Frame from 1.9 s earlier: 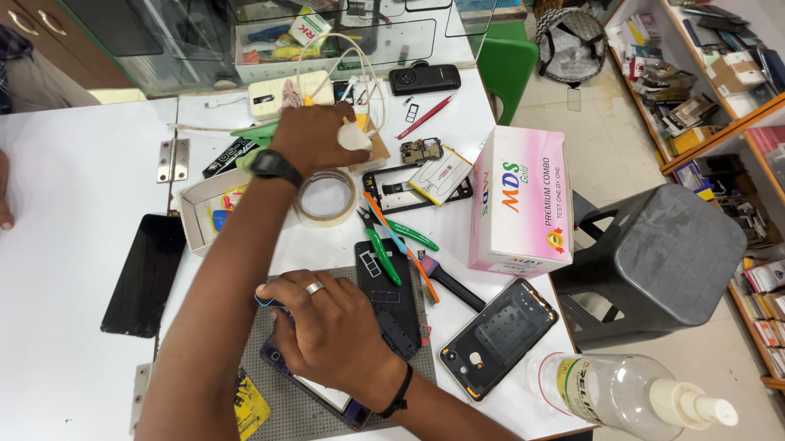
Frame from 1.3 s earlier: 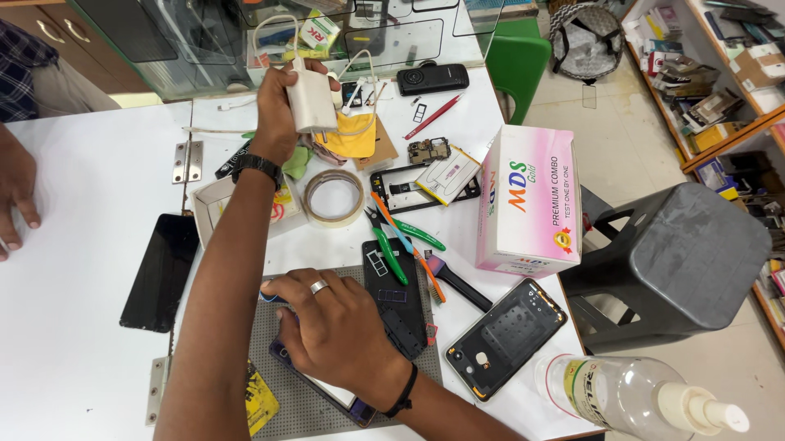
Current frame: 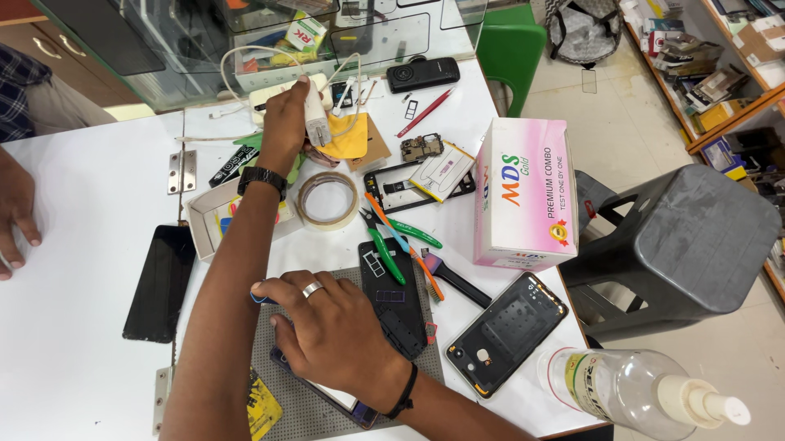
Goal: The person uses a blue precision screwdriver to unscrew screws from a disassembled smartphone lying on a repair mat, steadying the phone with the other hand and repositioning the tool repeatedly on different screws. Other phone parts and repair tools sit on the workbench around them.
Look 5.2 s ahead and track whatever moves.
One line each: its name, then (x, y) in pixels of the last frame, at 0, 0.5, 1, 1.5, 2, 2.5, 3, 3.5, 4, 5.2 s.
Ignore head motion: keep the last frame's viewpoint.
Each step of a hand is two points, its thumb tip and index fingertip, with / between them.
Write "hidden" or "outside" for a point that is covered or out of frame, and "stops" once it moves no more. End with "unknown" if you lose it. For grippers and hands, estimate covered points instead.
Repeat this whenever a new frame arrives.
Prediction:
blue precision screwdriver: (263, 298) (263, 293) (276, 278) (279, 275) (284, 270) (284, 280) (290, 275) (293, 258) (302, 248) (291, 267)
white charger with cable: (314, 118) (333, 127) (338, 126) hidden hidden hidden hidden hidden hidden hidden
yellow cloth: (347, 136) (347, 136) (356, 122) (312, 98) (310, 103) (310, 101) (316, 92) (309, 81) hidden hidden
left hand: (303, 77)/(321, 102) (349, 139)/(323, 112) (363, 139)/(327, 115) (316, 109)/(282, 95) (329, 111)/(332, 101) (323, 131)/(323, 97) (311, 113)/(315, 91) (320, 110)/(308, 97) (307, 99)/(305, 94) (321, 133)/(314, 126)
right hand: (278, 319)/(265, 283) (280, 315)/(267, 281) (292, 306)/(282, 264) (295, 304)/(284, 265) (304, 302)/(290, 258) (292, 315)/(276, 272) (294, 308)/(282, 266) (310, 291)/(301, 247) (319, 289)/(309, 238) (296, 301)/(293, 252)

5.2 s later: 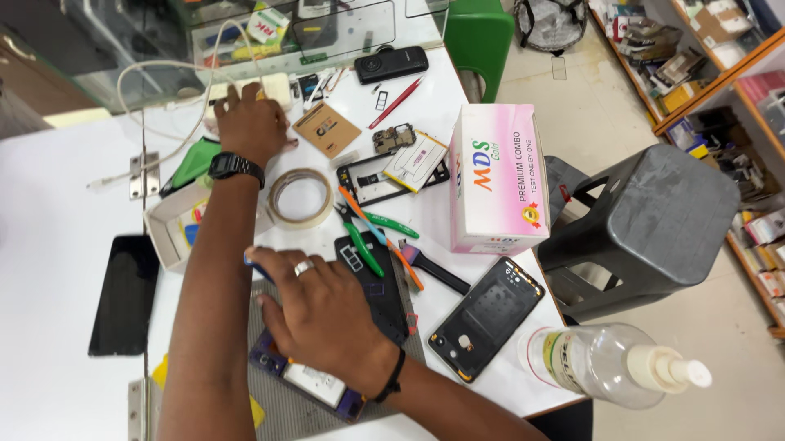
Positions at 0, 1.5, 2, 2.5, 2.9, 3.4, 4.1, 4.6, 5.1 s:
blue precision screwdriver: (258, 265) (237, 327) (234, 338) (225, 344) (201, 370) (189, 383) (177, 413) (174, 422) (168, 435)
cream power strip: (249, 94) (115, 246) hidden hidden hidden hidden hidden hidden hidden
left hand: (288, 127)/(280, 120) (235, 343)/(240, 332) (237, 340)/(244, 328) (241, 346)/(245, 335) (246, 355)/(249, 348) (238, 373)/(236, 352) (236, 412)/(234, 394) (237, 409)/(225, 390) (237, 410)/(228, 388)
right hand: (266, 300)/(258, 249) (238, 331)/(273, 297) (238, 338)/(259, 314) (230, 346)/(243, 320) (211, 372)/(203, 352) (201, 384)/(183, 359) (188, 417)/(166, 388) (186, 426)/(161, 401) (184, 438)/(155, 422)

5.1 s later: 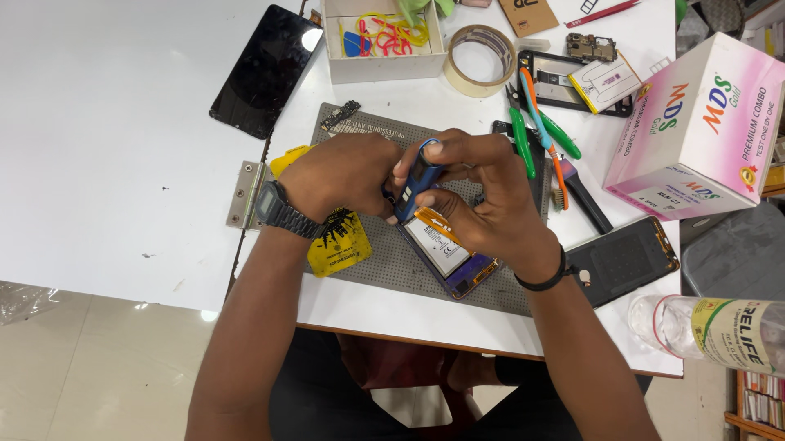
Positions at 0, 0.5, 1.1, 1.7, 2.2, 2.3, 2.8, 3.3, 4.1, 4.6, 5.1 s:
blue precision screwdriver: (417, 181) (416, 184) (414, 184) (429, 188) (423, 184) (421, 187) (429, 192) (421, 193) (428, 185) (421, 190) (424, 195)
left hand: (387, 224)/(384, 198) (387, 218)/(388, 188) (403, 155)/(402, 142) (403, 186)/(404, 144) (403, 174)/(408, 139) (404, 166)/(407, 137) (404, 184)/(406, 145) (412, 168)/(409, 143) (414, 156)/(413, 138) (419, 164)/(414, 138) (412, 161)/(411, 138)
right hand: (412, 199)/(434, 153) (412, 201)/(428, 156) (398, 204)/(427, 147) (415, 203)/(448, 161) (412, 206)/(445, 164) (417, 194)/(439, 162) (406, 210)/(438, 165) (405, 216)/(426, 178) (417, 203)/(430, 169) (416, 205)/(432, 169) (416, 210)/(433, 170)

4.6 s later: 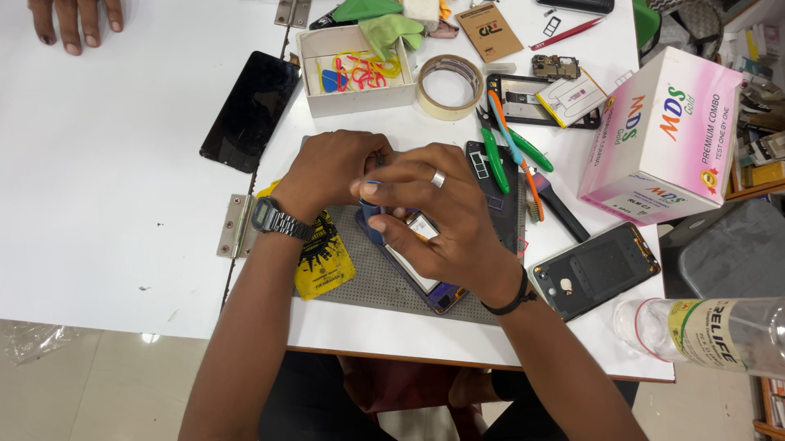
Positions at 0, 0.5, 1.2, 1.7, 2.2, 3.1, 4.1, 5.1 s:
blue precision screwdriver: (372, 214) (374, 219) (381, 212) (381, 212) (383, 214) (372, 210) (365, 216) (362, 232)
left hand: (390, 187)/(384, 164) (384, 185)/(382, 164) (376, 194)/(380, 166) (383, 193)/(383, 166) (386, 194)/(381, 166) (384, 175)/(383, 162) (387, 181)/(381, 163) (373, 189)/(378, 168)
right hand: (370, 228)/(377, 196) (370, 232)/(377, 197) (379, 228)/(395, 193) (376, 230)/(390, 199) (370, 228)/(389, 193) (363, 235)/(381, 185) (358, 241)/(372, 200) (352, 253)/(369, 203)

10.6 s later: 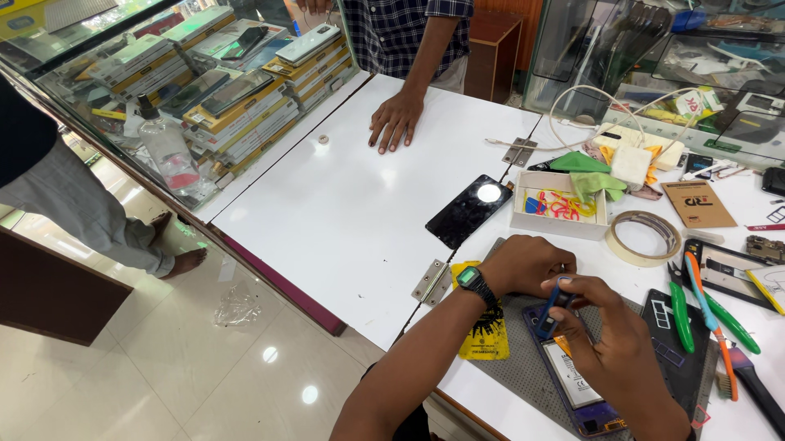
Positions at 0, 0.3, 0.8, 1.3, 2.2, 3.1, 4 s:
blue precision screwdriver: (553, 307) (557, 305) (558, 306) (559, 307) (619, 289) (614, 293) (642, 292)
left hand: (564, 287)/(564, 275) (562, 284)/(567, 273) (560, 287)/(565, 276) (563, 288)/(563, 276) (578, 294)/(560, 280) (190, 132)/(86, 149) (568, 292)/(569, 270)
right hand: (550, 314)/(568, 279) (545, 314)/(574, 277) (539, 317)/(576, 279) (543, 314)/(577, 281) (605, 281)/(644, 256) (598, 294)/(634, 261) (634, 286)/(666, 251)

